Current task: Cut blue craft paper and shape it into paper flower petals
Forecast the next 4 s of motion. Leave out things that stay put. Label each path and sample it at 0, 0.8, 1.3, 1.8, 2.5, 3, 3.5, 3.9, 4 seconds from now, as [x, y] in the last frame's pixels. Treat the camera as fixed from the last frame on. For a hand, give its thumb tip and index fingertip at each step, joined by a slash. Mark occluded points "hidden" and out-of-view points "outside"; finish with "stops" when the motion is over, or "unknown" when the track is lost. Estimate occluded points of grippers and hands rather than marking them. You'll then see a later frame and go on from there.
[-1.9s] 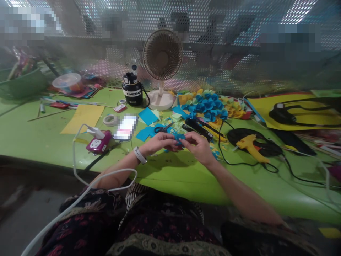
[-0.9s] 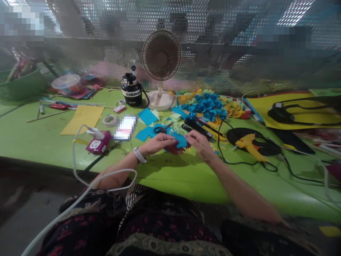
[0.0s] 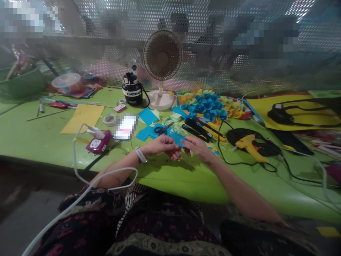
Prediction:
blue paper piece: [179, 142] [178, 141] [179, 144] [176, 155] stops
blue paper piece: [145, 134] [145, 134] [145, 133] [146, 132] [160, 136] [175, 141] [176, 140] stops
left hand: [181, 147]/[176, 152] [180, 147]/[175, 151] [161, 118]/[160, 121] [147, 134]/[146, 126] unknown
right hand: [179, 141]/[186, 149] [178, 145]/[184, 152] [181, 147]/[187, 153] [176, 151]/[186, 156] [180, 142]/[182, 144] [179, 146]/[173, 143] [178, 149]/[175, 145] [181, 140]/[182, 140] [181, 140]/[183, 140]

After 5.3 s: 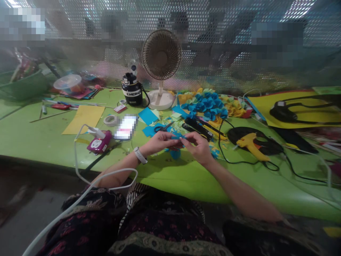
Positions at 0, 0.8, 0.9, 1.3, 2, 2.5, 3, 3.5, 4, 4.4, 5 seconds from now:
left hand: [181, 142]/[181, 142] [181, 144]/[179, 146] [181, 144]/[179, 146] [181, 144]/[178, 145] [175, 134]/[171, 137] [179, 135]/[172, 141] [176, 131]/[169, 138] [179, 136]/[173, 142] [180, 139]/[178, 142] stops
right hand: [180, 139]/[184, 139] [179, 141]/[184, 145] [179, 140]/[184, 146] [178, 141]/[182, 146] [181, 138]/[184, 144] [177, 142]/[179, 147] [181, 144]/[178, 138] [182, 144]/[176, 144] [180, 140]/[182, 141] stops

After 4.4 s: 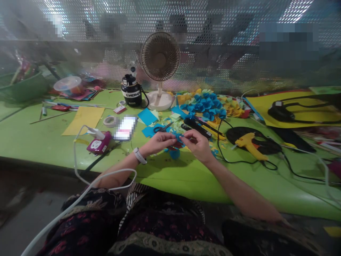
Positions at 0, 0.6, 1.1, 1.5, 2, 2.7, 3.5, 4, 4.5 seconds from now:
blue paper piece: [178, 139] [178, 140] [178, 141] [178, 142] [179, 141] [178, 143] [170, 127] [154, 111] [155, 111]
left hand: [179, 141]/[179, 143] [178, 139]/[177, 143] [178, 140]/[177, 145] [178, 141]/[177, 145] [179, 142]/[177, 146] [180, 144]/[175, 148] [172, 129]/[168, 131] [155, 110]/[154, 114] [156, 112]/[155, 115]
right hand: [180, 138]/[184, 140] [179, 139]/[183, 141] [179, 139]/[183, 142] [179, 140]/[182, 143] [180, 137]/[185, 141] [178, 140]/[183, 147] [181, 135]/[183, 144] [172, 135]/[175, 139] [164, 132]/[168, 137]

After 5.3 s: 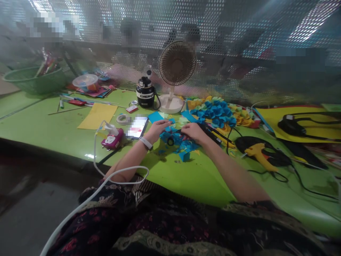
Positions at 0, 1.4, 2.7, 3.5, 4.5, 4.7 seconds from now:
black-handled scissors: [175, 137] [178, 129] [191, 137] stops
blue paper piece: [172, 122] [176, 124] [180, 125] [183, 129] stops
left hand: [173, 122]/[170, 124] [178, 124]/[175, 126] [183, 126]/[179, 130] [186, 129]/[181, 133] stops
right hand: [179, 133]/[181, 133] [178, 140]/[180, 133] [185, 145]/[190, 145] [187, 146]/[189, 146] [186, 146]/[191, 148] [186, 145]/[191, 148]

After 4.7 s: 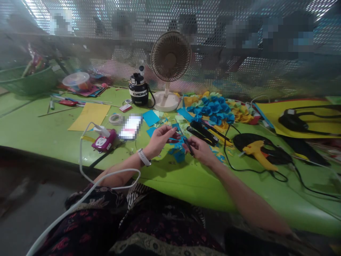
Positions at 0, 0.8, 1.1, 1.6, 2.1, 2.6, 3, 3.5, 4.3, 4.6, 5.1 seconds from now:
blue paper piece: [176, 128] [178, 130] [177, 129] [177, 130] [177, 130] [174, 127] [176, 128] [176, 130] [183, 141] [183, 139] [182, 137]
left hand: [179, 128]/[174, 132] [179, 129]/[176, 133] [177, 127]/[174, 131] [178, 128]/[174, 131] [177, 127]/[174, 131] [174, 123]/[171, 129] [173, 126]/[174, 126] [172, 128]/[175, 128] [183, 139]/[189, 134] [182, 139]/[186, 133] [183, 138]/[180, 130]

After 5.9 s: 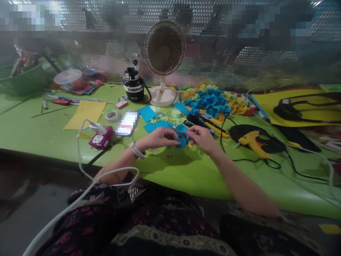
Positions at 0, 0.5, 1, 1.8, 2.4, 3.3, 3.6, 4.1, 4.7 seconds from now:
blue paper piece: [181, 142] [177, 127] [180, 129] [173, 122] stops
left hand: [179, 144]/[177, 143] [175, 127]/[172, 127] [179, 134]/[177, 128] [176, 124]/[171, 126] [176, 123]/[169, 126] [173, 122]/[167, 125] stops
right hand: [182, 131]/[187, 135] [180, 139]/[178, 138] [179, 135]/[181, 136] [183, 140]/[186, 136] [187, 139]/[189, 137] [179, 139]/[183, 138] stops

